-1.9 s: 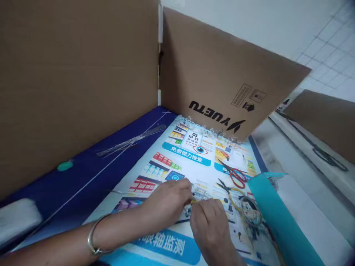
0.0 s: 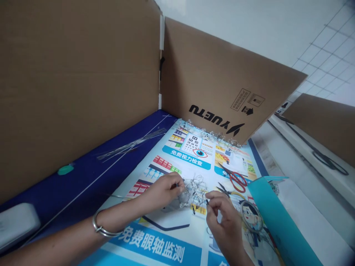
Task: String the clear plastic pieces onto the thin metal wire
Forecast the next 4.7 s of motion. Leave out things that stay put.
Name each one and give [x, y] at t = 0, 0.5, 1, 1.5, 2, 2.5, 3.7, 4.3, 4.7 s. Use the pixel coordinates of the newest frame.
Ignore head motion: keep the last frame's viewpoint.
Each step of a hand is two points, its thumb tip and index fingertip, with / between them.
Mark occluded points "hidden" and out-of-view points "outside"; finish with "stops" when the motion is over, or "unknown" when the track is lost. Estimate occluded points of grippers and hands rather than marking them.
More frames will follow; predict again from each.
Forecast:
looped wire with clear plastic pieces: [192, 194] [195, 196] [195, 196] [196, 201] [198, 203] [196, 199] [196, 201] stops
left hand: [180, 187]/[180, 193] [184, 194]/[183, 197] [186, 197]/[185, 201] [187, 200]/[184, 203] [187, 199]/[186, 204] [185, 193]/[187, 196] [189, 192]/[193, 194] [191, 199]/[201, 201] [189, 197]/[195, 200]
right hand: [212, 206]/[211, 211] [204, 215]/[212, 217] [199, 212]/[195, 198] [210, 205]/[208, 213] [211, 204]/[215, 213] [211, 209]/[215, 217] [205, 218]/[209, 224] [205, 223]/[207, 227] [205, 215]/[207, 222]

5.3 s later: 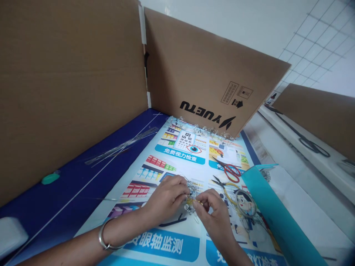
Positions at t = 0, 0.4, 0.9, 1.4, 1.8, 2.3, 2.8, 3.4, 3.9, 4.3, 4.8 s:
left hand: [184, 193]/[189, 195] [183, 193]/[190, 195] [178, 194]/[189, 205] [176, 193]/[188, 203] [173, 192]/[185, 203] [176, 195]/[186, 198] [177, 191]/[181, 194] [176, 193]/[186, 189] [186, 206]/[190, 204] [191, 205]/[189, 208] [189, 208]/[186, 213]
right hand: [197, 203]/[197, 204] [198, 202]/[202, 211] [201, 201]/[205, 210] [202, 201]/[206, 209] [204, 201]/[206, 209] [204, 200]/[208, 208] [206, 196]/[208, 204] [203, 198]/[204, 206] [202, 202]/[202, 211] [202, 203]/[202, 211] [201, 207]/[201, 208]

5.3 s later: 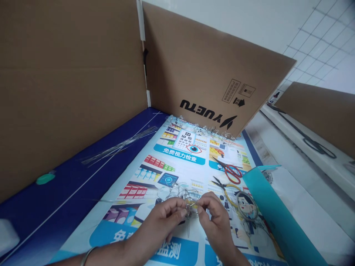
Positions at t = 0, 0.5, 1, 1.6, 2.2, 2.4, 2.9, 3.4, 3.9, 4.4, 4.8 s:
left hand: [188, 207]/[188, 213] [188, 205]/[188, 208] [188, 218]/[193, 209] [182, 202]/[188, 206] [178, 194]/[181, 197] [178, 193]/[183, 195] [176, 197]/[185, 195] [180, 196]/[191, 194] [180, 198]/[186, 202] stops
right hand: [201, 206]/[200, 210] [201, 206]/[199, 206] [204, 205]/[200, 210] [200, 206]/[196, 209] [195, 215]/[192, 219] [196, 212]/[192, 217] [199, 203]/[197, 209] [199, 198]/[195, 201] [193, 196]/[188, 199] [194, 202]/[193, 207] [193, 200]/[194, 207]

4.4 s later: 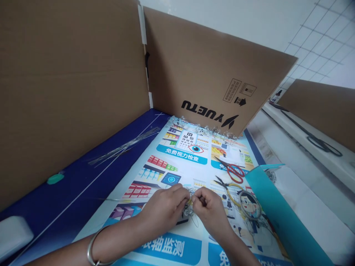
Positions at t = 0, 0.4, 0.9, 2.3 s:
looped wire with clear plastic pieces: [190, 205] [190, 205] [189, 193] [184, 196]
left hand: [183, 199]/[188, 202] [183, 199]/[189, 202] [181, 188]/[184, 192] [177, 190]/[186, 189]
right hand: [196, 200]/[196, 205] [196, 198]/[196, 205] [207, 187]/[200, 186] [203, 189]/[199, 188]

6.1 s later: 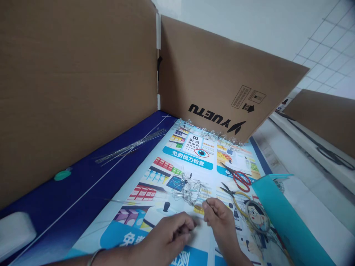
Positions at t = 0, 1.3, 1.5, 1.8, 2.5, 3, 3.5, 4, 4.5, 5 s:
looped wire with clear plastic pieces: [191, 192] [195, 190] [196, 190] [197, 189] [198, 193] [196, 195] [192, 199] [194, 202] [192, 204] [194, 206]
left hand: [186, 234]/[192, 233] [174, 196]/[185, 195] [176, 197]/[184, 197] [176, 195]/[184, 197] [177, 191]/[178, 196] [178, 190]/[177, 197] [180, 192]/[179, 198] [180, 196]/[179, 203] [176, 201]/[179, 203] [179, 208]/[186, 205]
right hand: [204, 202]/[204, 210] [211, 199]/[211, 205] [212, 197]/[211, 203] [216, 193]/[216, 201] [219, 192]/[218, 198] [218, 188]/[217, 190] [207, 205]/[212, 196] [209, 205]/[212, 196] [206, 216]/[208, 208] [201, 221]/[201, 214]

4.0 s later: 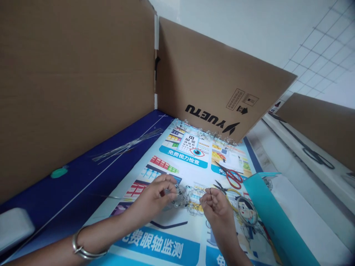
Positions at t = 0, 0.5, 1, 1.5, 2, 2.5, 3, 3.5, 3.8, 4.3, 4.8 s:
looped wire with clear plastic pieces: [188, 197] [186, 199] [188, 201] [188, 202] [190, 201] [191, 202] [191, 205] [192, 207] [190, 208] stops
left hand: [175, 192]/[174, 198] [171, 197]/[174, 198] [174, 203]/[180, 200] [180, 220]/[187, 211] [177, 217]/[186, 214] [181, 216]/[188, 217] [185, 222]/[187, 211] [185, 218]/[189, 219] [185, 230]/[194, 232] [189, 230]/[193, 233] [183, 229]/[189, 236]
right hand: [202, 200]/[205, 192] [199, 210]/[200, 203] [194, 215]/[193, 209] [189, 228]/[190, 217] [189, 231]/[180, 220] [192, 230]/[183, 223] [212, 233]/[207, 231] [197, 244]/[187, 233] [196, 240]/[191, 229] [187, 252]/[193, 222] [180, 253]/[188, 224]

